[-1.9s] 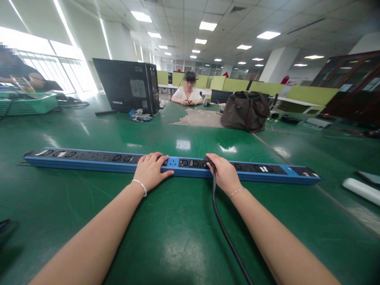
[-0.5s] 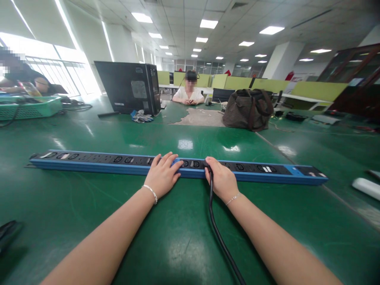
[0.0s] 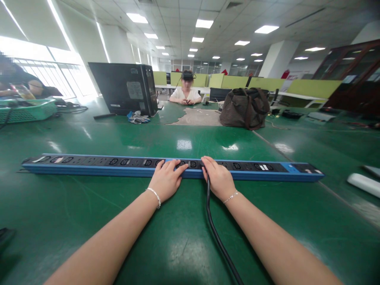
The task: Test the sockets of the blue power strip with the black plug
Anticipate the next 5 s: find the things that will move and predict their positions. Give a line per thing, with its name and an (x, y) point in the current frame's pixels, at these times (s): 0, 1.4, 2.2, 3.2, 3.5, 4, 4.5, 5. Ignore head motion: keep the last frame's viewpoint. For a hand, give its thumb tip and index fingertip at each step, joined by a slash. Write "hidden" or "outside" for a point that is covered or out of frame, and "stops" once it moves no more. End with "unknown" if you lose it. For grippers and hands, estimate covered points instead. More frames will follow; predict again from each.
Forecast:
black plug with power cord: (204, 165) (207, 156) (253, 160) (249, 166) stops
right hand: (204, 168)/(201, 159) (211, 162)/(205, 151) (256, 163)/(253, 155) (253, 172)/(248, 161) (253, 171)/(248, 161) (253, 170)/(247, 161) (251, 170)/(247, 160) (252, 168)/(252, 159)

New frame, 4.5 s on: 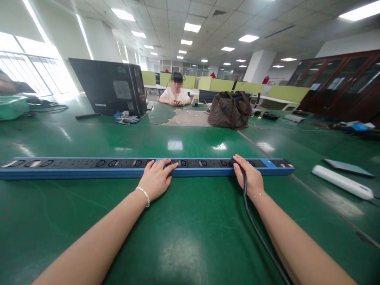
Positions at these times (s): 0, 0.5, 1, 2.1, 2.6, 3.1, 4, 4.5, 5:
black plug with power cord: (233, 162) (234, 162) (240, 158) (263, 159) stops
right hand: (235, 165)/(232, 157) (236, 164)/(236, 156) (247, 159)/(246, 152) (267, 162)/(266, 156) (265, 165)/(264, 158) (263, 165)/(264, 158) (263, 165)/(264, 158) (264, 165)/(265, 158) (264, 165)/(266, 162)

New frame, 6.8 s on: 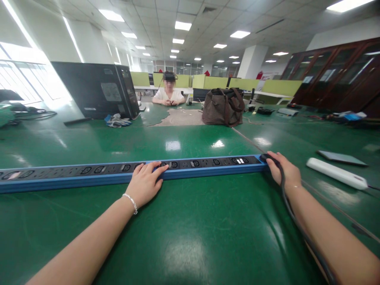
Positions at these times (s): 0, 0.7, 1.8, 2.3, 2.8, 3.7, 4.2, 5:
black plug with power cord: (265, 157) (264, 157) (264, 157) (263, 153) (257, 155) (256, 156) stops
right hand: (268, 160)/(267, 154) (267, 161)/(267, 154) (267, 161)/(268, 154) (268, 155)/(268, 149) (261, 157)/(259, 152) (259, 160)/(257, 153) stops

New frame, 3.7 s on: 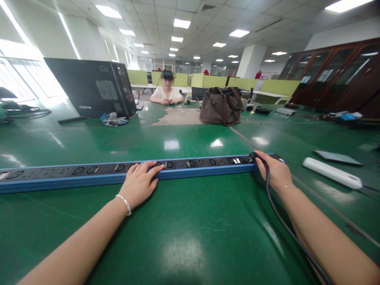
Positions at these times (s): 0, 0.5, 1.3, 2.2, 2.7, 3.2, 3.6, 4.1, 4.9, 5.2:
black plug with power cord: (253, 156) (251, 158) (251, 158) (252, 158) (252, 158) (243, 156) (234, 155) (224, 158) stops

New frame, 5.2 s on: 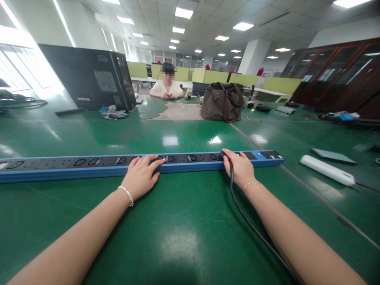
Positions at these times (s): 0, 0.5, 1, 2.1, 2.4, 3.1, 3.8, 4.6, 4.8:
black plug with power cord: (223, 154) (223, 155) (223, 155) (224, 155) (242, 140) (186, 153) (180, 155) stops
right hand: (225, 157)/(222, 150) (225, 158)/(222, 150) (225, 159)/(222, 150) (227, 157)/(225, 151) (244, 146)/(244, 137) (189, 152)/(188, 147) (181, 156)/(179, 149) (182, 162)/(180, 152) (182, 164)/(181, 152)

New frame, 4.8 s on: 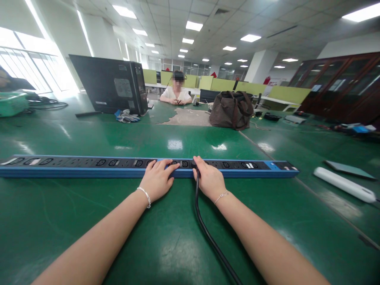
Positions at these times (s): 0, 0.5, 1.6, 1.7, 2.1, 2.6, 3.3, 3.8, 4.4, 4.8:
black plug with power cord: (194, 163) (195, 163) (195, 163) (195, 163) (196, 162) (206, 156) (181, 162) (159, 158) (160, 160) (162, 162)
left hand: (172, 177)/(179, 165) (172, 177)/(179, 165) (173, 170)/(168, 159) (173, 170)/(168, 159) (173, 170)/(168, 159) (173, 170)/(168, 159) (178, 168)/(176, 167) (159, 158)/(154, 162) (161, 161)/(159, 156) (164, 162)/(162, 157)
right hand: (196, 169)/(194, 157) (195, 167)/(193, 159) (192, 165)/(192, 159) (192, 165)/(192, 158) (193, 165)/(193, 158) (203, 158)/(204, 151) (185, 173)/(185, 161) (192, 167)/(191, 157) stops

